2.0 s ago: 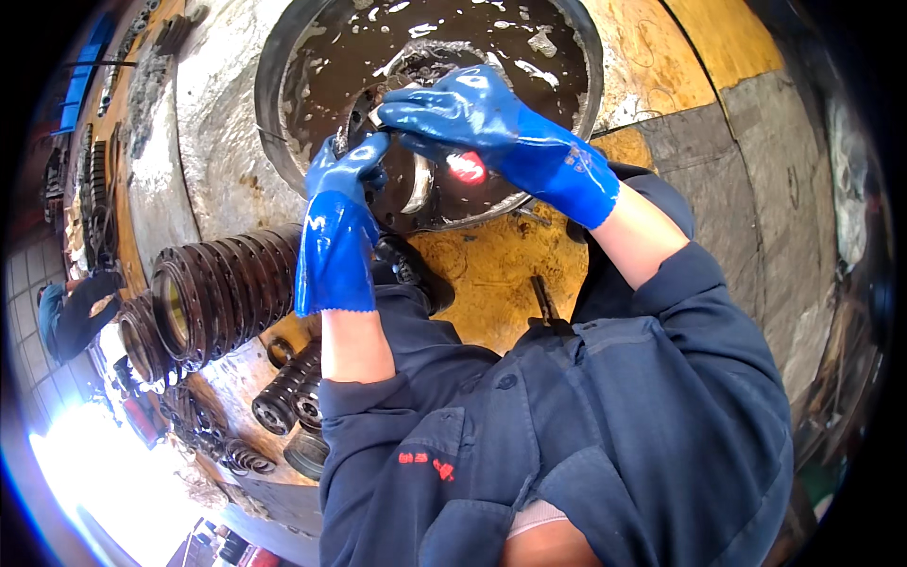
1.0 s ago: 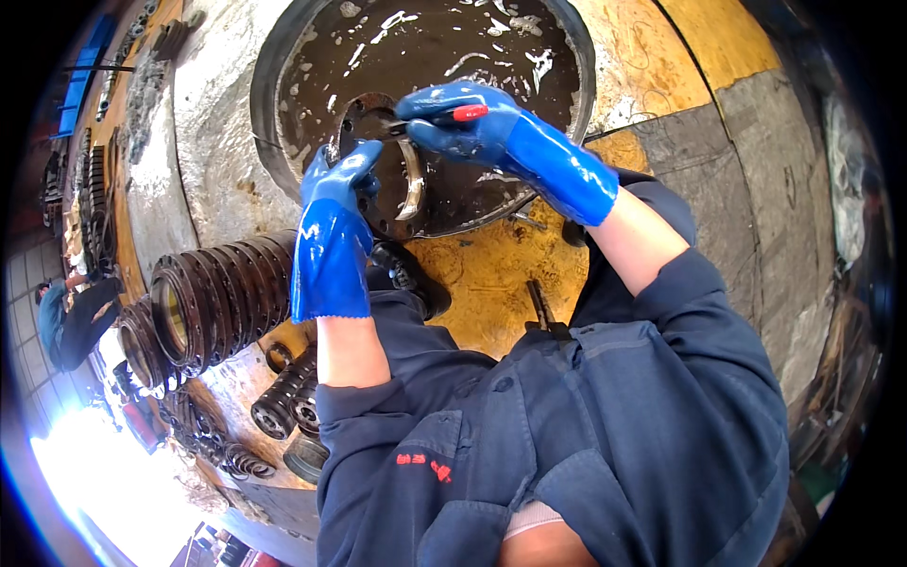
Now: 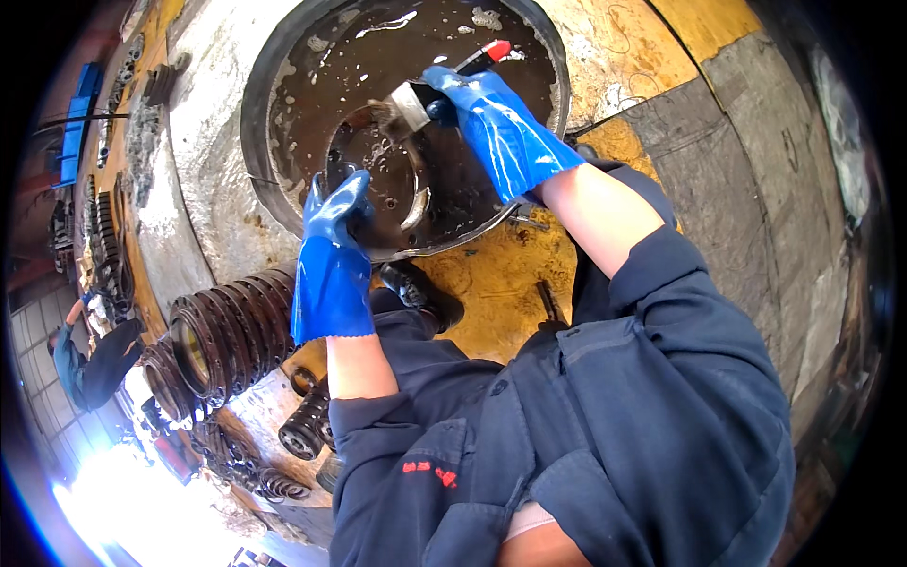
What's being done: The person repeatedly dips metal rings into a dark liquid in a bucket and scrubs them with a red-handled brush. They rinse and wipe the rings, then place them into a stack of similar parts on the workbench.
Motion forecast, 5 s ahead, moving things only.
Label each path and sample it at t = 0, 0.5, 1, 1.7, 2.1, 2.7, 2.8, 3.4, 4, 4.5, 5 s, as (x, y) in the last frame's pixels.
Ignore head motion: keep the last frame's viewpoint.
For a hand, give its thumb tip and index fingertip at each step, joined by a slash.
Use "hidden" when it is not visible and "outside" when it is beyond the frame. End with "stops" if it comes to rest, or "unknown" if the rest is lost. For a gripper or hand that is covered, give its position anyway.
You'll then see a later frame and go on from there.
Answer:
dark metal flanged ring: (377, 174) (371, 180) (366, 194) (377, 179) (370, 173) (379, 177) (380, 172) (373, 178) (369, 190) (372, 202) (376, 190)
paintbrush with red-tipped black handle: (437, 92) (426, 110) (390, 160) (418, 135) (430, 97) (456, 87) (451, 87) (401, 156) (407, 137) (361, 166) (402, 112)
left hand: (357, 179)/(350, 167) (355, 167)/(354, 163) (321, 169)/(350, 162) (333, 160)/(339, 165) (331, 170)/(340, 170) (385, 190)/(378, 182) (387, 198)/(376, 189) (348, 185)/(349, 174) (305, 189)/(319, 184) (304, 176)/(349, 166) (296, 178)/(344, 173)
right hand: (433, 80)/(427, 99) (424, 96)/(417, 118) (388, 146)/(378, 166) (410, 134)/(424, 138) (435, 82)/(417, 87) (452, 91)/(448, 101) (446, 83)/(446, 102) (390, 175)/(400, 180) (392, 153)/(400, 160) (345, 184)/(348, 185) (383, 114)/(398, 116)

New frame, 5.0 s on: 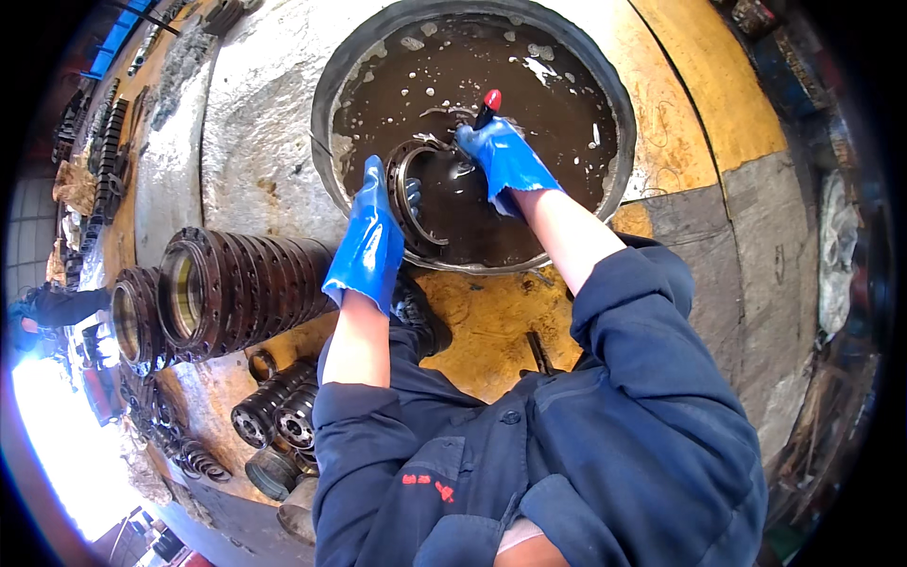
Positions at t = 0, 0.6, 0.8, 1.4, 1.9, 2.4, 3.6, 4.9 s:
dark metal flanged ring: (425, 198) (412, 201) (414, 200) (415, 196) (428, 200) (429, 189) (397, 174) (414, 176)
paintbrush with red-tipped black handle: (473, 136) (429, 212) (457, 250) (454, 204) (457, 126) (510, 132) (486, 176) (434, 93)
left hand: (356, 157)/(398, 171) (357, 149)/(396, 168) (352, 146)/(390, 164) (355, 148)/(397, 167) (389, 154)/(409, 155) (407, 159)/(412, 163) (339, 141)/(359, 144) (367, 156)/(381, 159)
right hand: (458, 131)/(466, 138) (421, 213)/(416, 203) (451, 251)/(441, 238) (448, 215)/(438, 200) (445, 130)/(449, 132) (506, 121)/(500, 143) (484, 170)/(472, 165) (448, 69)/(441, 75)

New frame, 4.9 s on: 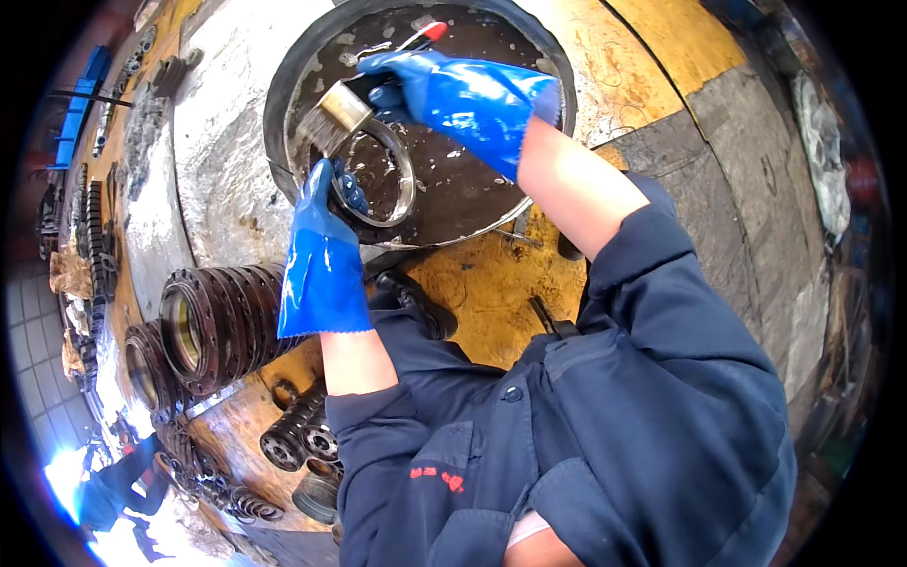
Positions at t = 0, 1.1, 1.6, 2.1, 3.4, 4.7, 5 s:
dark metal flanged ring: (368, 170) (383, 176) (416, 164) (440, 153) (415, 161) (423, 153) (418, 165)
paintbrush with red-tipped black handle: (364, 89) (466, 131) (443, 136) (448, 123) (427, 126) (463, 127) (465, 127)
left hand: (320, 164)/(334, 163) (348, 172)/(355, 167) (421, 178)/(417, 174) (468, 170)/(457, 173) (457, 183)/(445, 183) (469, 183)/(437, 176) (477, 178)/(450, 168)
right hand: (370, 63)/(367, 71) (451, 133)/(461, 144) (438, 148)/(445, 146) (454, 160)/(448, 142) (427, 164)/(428, 148) (438, 149)/(434, 143) (449, 132)/(441, 132)

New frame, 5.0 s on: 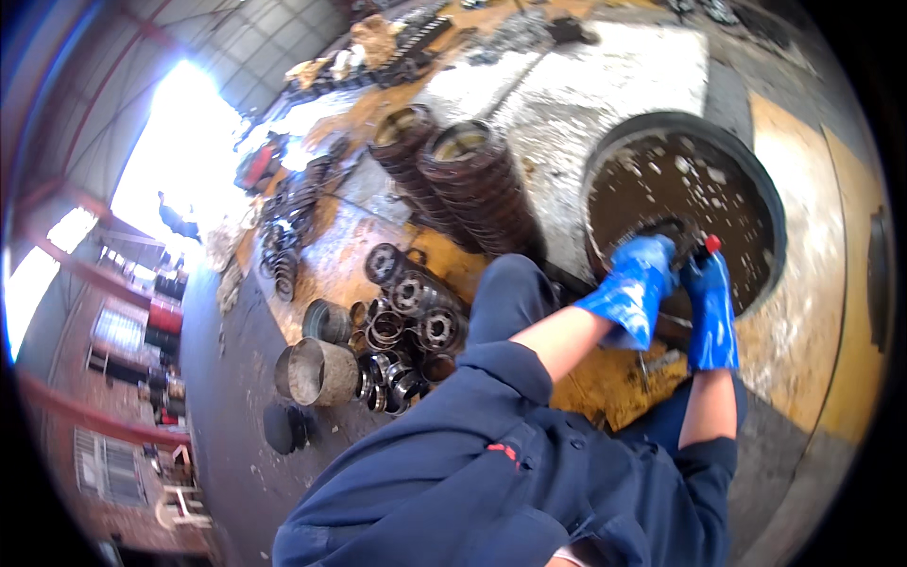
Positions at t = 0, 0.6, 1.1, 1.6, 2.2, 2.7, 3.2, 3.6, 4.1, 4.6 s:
paintbrush with red-tipped black handle: (701, 257) (717, 255) (718, 255) (716, 260) (694, 247) (682, 230) stops
left hand: (681, 277)/(674, 259) (678, 278)/(674, 260) (678, 279)/(674, 261) (677, 277)/(677, 258) (671, 266)/(664, 254) (661, 259)/(652, 246) stops
right hand: (692, 248)/(688, 245) (695, 246)/(692, 249) (694, 247)/(692, 249) (693, 255)/(693, 250) (673, 248)/(682, 248) stops

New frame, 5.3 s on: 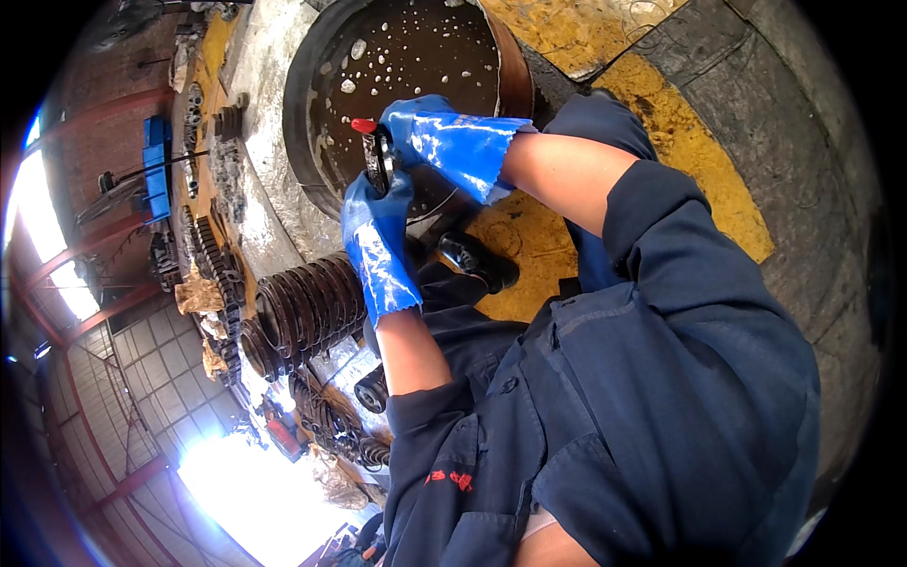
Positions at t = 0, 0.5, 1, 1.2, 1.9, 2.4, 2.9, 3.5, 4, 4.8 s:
dark metal flanged ring: (378, 166) (380, 167) (331, 208) (245, 257) (263, 327) (267, 323) (261, 319) (261, 315) (264, 312) (259, 319)
paintbrush with red-tipped black handle: (381, 135) (381, 133) (417, 112) (422, 112) (428, 114) (431, 123) (430, 129) (432, 136) (422, 139) (410, 147)
left hand: (402, 173)/(390, 174) (404, 172)/(394, 173) (315, 189)/(318, 189) (243, 252)/(238, 250) (282, 322)/(270, 332) (296, 314)/(281, 316) (293, 308)/(279, 310) (289, 306)/(281, 305) (292, 303)/(275, 305) (401, 151)/(383, 129)
right hand: (398, 157)/(396, 142) (398, 154)/(400, 140) (414, 121)/(421, 127) (424, 122)/(431, 125) (426, 122)/(436, 124) (424, 125)/(435, 129) (423, 134)/(430, 134) (427, 142)/(432, 145) (420, 148)/(432, 149) (406, 168)/(411, 161)

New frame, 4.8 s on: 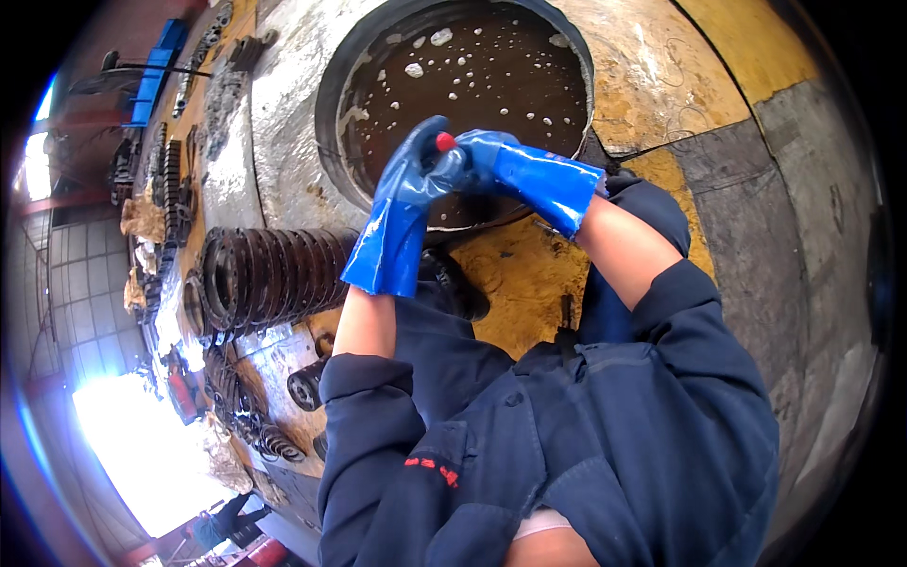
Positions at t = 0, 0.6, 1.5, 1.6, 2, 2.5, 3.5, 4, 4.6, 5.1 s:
paintbrush with red-tipped black handle: (456, 157) (437, 183) (399, 157) (405, 156) (426, 168) (432, 160) (449, 142) hidden hidden (389, 148)
left hand: (450, 157)/(436, 128) (451, 180)/(452, 179) (412, 146)/(411, 133) (416, 148)/(416, 135) (434, 164)/(434, 156) (412, 153)/(417, 146) (425, 156)/(431, 151) unknown
right hand: (445, 177)/(449, 171) (476, 139)/(486, 135) (465, 147)/(482, 135) (472, 147)/(488, 133) (482, 163)/(481, 139) (449, 164)/(444, 159) (462, 187)/(459, 176) (472, 190)/(464, 181) (453, 196)/(442, 173) (474, 140)/(469, 140)

